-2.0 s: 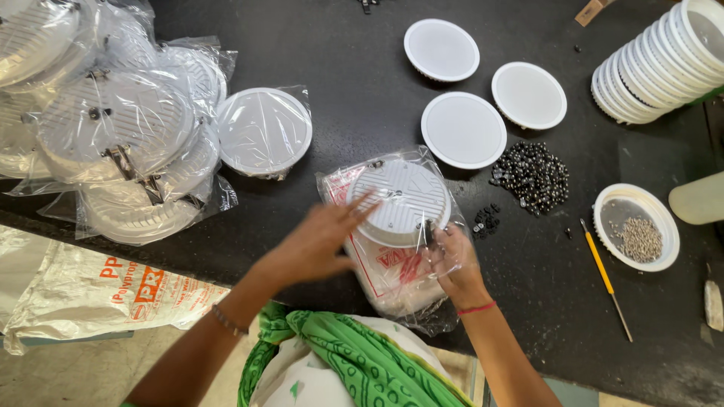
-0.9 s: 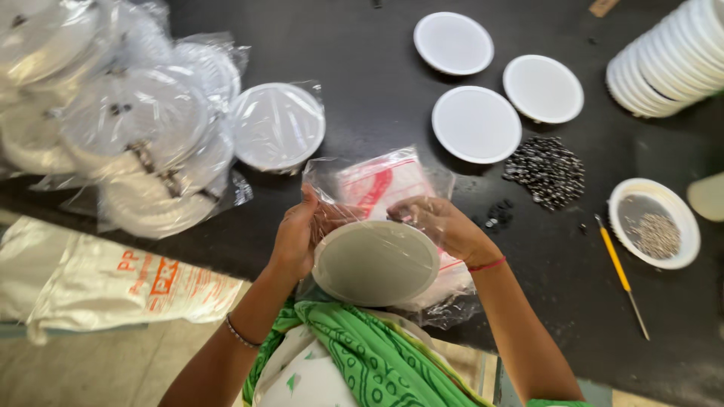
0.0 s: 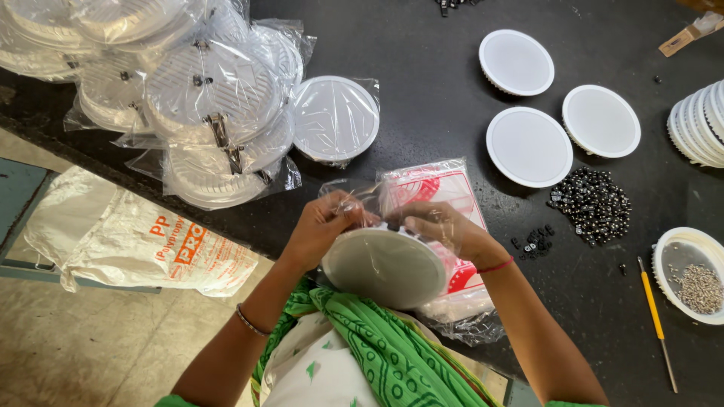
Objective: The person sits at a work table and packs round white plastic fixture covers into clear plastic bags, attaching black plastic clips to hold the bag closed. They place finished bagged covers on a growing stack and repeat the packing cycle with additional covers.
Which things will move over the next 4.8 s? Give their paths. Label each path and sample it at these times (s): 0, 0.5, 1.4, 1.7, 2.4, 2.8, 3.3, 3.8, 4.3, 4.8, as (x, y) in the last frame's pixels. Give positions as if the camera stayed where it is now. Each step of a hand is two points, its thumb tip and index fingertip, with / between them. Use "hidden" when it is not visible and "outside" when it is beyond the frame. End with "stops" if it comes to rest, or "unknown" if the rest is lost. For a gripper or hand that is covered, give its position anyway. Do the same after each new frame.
round white fixture cover: (384, 267) (380, 268) (388, 277) (383, 273) (387, 209) (349, 111) (332, 115) stops
clear plastic bag: (382, 253) (380, 254) (388, 267) (383, 264) (387, 203) (351, 108) (335, 112) stops
left hand: (357, 210)/(362, 217) (366, 208)/(361, 197) (398, 227)/(382, 211) (386, 223)/(388, 217) (323, 185)/(311, 151) (310, 210)/(305, 189) (389, 240)/(390, 221) (467, 295)/(464, 290) (467, 291)/(461, 285) (454, 302)/(464, 292)
right hand: (407, 225)/(390, 219) (396, 233)/(384, 224) (401, 221)/(391, 225) (401, 217)/(393, 227) (426, 206)/(413, 176) (359, 145)/(345, 127) (453, 221)/(454, 208) (479, 332)/(480, 317) (465, 308)/(467, 292) (478, 296)/(477, 291)

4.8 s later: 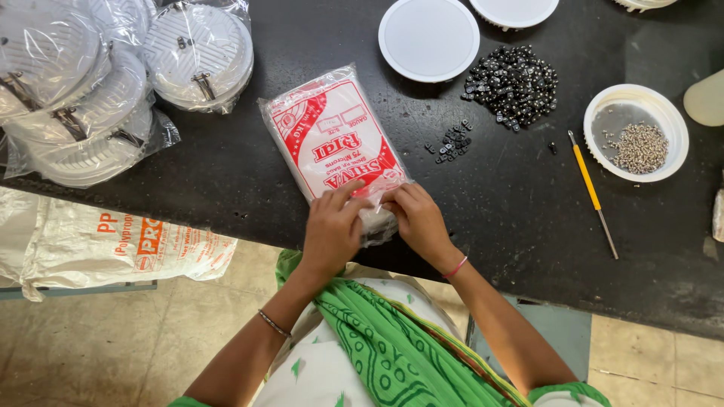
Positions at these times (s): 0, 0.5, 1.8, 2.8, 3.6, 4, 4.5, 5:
clear plastic bag: hidden hidden (418, 163) (353, 188) (113, 40) (172, 61) (226, 29) (245, 29)
clear plastic bag: hidden hidden hidden hidden (312, 254) (283, 247) (262, 221) (262, 221)
left hand: (358, 217)/(363, 203) (377, 209)/(373, 201) (348, 168)/(365, 141) (269, 125)/(262, 124) outside outside outside outside
right hand: (390, 207)/(388, 202) (391, 206)/(392, 197) (496, 63)/(496, 71) (450, 137)/(444, 134) (362, 294)/(349, 286) (348, 296)/(342, 281) (358, 125)/(385, 54) outside

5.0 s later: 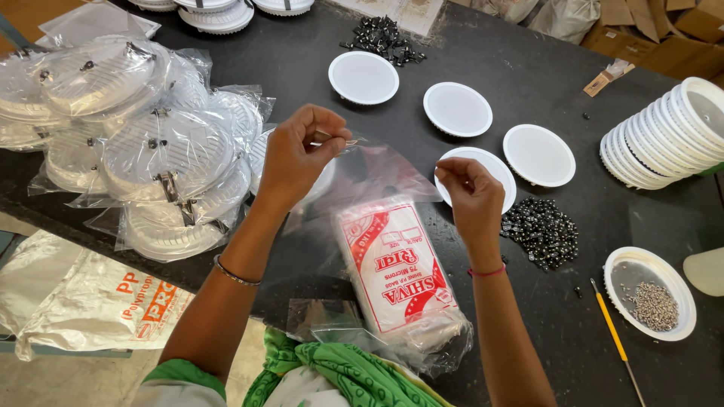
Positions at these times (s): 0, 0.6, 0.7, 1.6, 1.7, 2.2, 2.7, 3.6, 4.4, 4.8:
clear plastic bag: (368, 181) (353, 190) (353, 195) (367, 127) (371, 139) (387, 229) (398, 225) (381, 215) (359, 182) (364, 178)
left hand: (341, 140)/(339, 128) (307, 129)/(312, 122) (304, 130)/(310, 127) (304, 133)/(306, 128) (324, 188)/(319, 184) (384, 266)/(370, 251) (393, 256)/(398, 248) (404, 291)/(421, 270) (383, 226)/(396, 208) (394, 213)/(407, 201)
right hand: (438, 169)/(440, 161) (423, 151)/(424, 144) (424, 147)/(425, 143) (468, 105)/(466, 108) (455, 165)/(453, 160) (432, 243)/(436, 240) (395, 264)/(390, 245) (354, 224)/(375, 185) (459, 223)/(458, 209) (492, 210)/(488, 190)

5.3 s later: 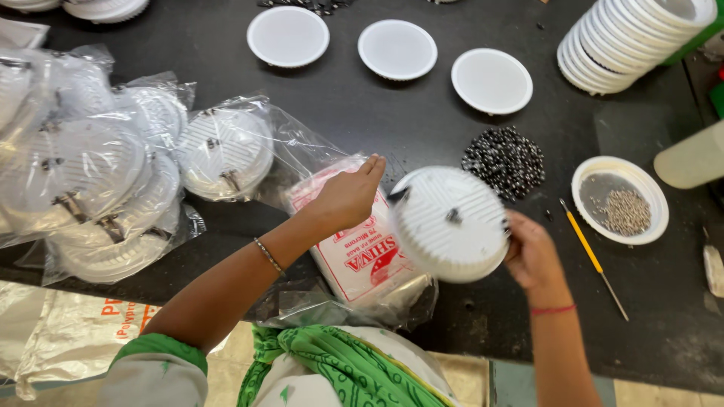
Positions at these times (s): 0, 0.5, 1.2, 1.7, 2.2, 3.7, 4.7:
round white fixture cover: (449, 223) (385, 250) (380, 213) (353, 193) (347, 193) (340, 287) (339, 302)
clear plastic bag: (303, 158) (313, 188) (330, 196) (327, 198) (341, 197) (321, 274) (323, 292)
left hand: (356, 197)/(379, 159) (368, 242)/(388, 198) (378, 256)/(418, 215) (331, 292)/(354, 238) (368, 243)/(384, 227) (332, 235)/(326, 225) (339, 252)/(331, 236)
right hand: (509, 217)/(494, 212) (441, 252)/(428, 247) (430, 233)/(420, 227) (396, 202)/(389, 196) (419, 224)/(426, 202) (365, 252)/(353, 239) (358, 248)/(368, 260)

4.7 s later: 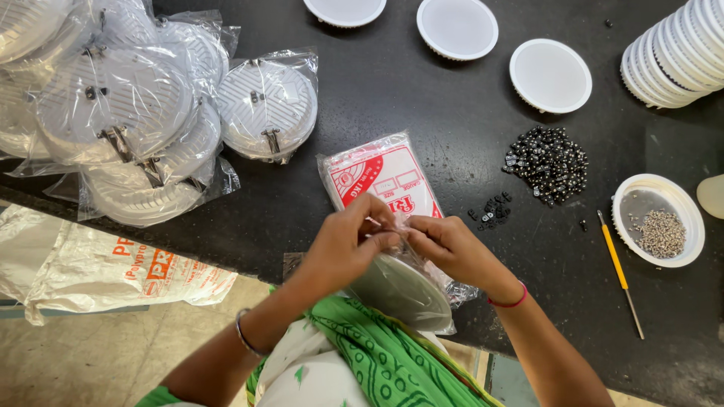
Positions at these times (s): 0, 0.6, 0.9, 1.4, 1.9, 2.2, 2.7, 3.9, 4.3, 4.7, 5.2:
round white fixture cover: (398, 288) (390, 290) (390, 253) (273, 66) (257, 83) stops
clear plastic bag: (398, 278) (393, 284) (391, 250) (273, 61) (258, 78) stops
clear plastic bag: (299, 267) (299, 267) (299, 267) (299, 267) (325, 272) (331, 276) (346, 237) (350, 222) (355, 227) (340, 175) (368, 118)
left hand: (398, 236)/(391, 218) (373, 251)/(389, 249) (320, 203)/(322, 186) (247, 207)/(243, 195) (320, 279)/(319, 250) (322, 259)/(318, 256) (356, 230)/(357, 202) (312, 110)/(323, 122) (321, 115)/(325, 145) (316, 108)/(316, 109) (386, 206)/(413, 179)
right hand: (409, 233)/(416, 246) (405, 253)/(405, 242) (425, 204)/(421, 192) (305, 91)/(314, 84) (350, 211)/(344, 209) (366, 301)/(365, 275) (372, 239)/(374, 230) (457, 129)/(449, 141) (523, 105)/(488, 150) (401, 155)/(388, 126) (366, 130)/(372, 90)

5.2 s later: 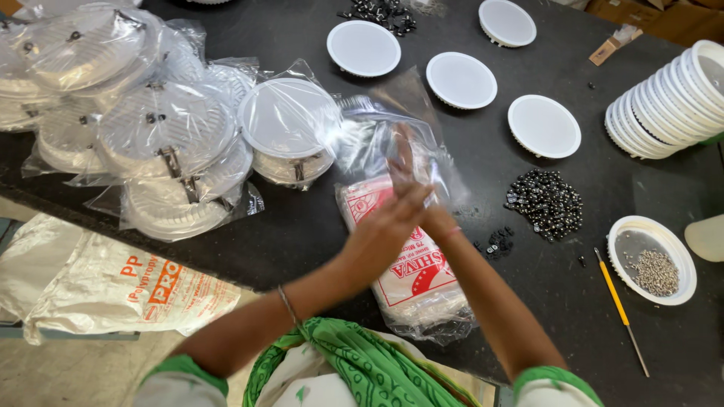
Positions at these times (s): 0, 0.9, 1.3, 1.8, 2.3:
round white fixture cover: (460, 80) (464, 72) (465, 70) (521, 177) (474, 261)
clear plastic bag: (396, 147) (392, 162) (403, 156) (403, 164) (401, 195)
left hand: (405, 226)/(430, 202) (376, 226)/(387, 214) (396, 216)/(410, 210) (402, 211)/(419, 188) (424, 259)/(451, 225)
right hand: (386, 161)/(394, 127) (480, 110)/(479, 89) (484, 100)/(480, 83) (580, 153)/(569, 161) (525, 277)/(514, 276)

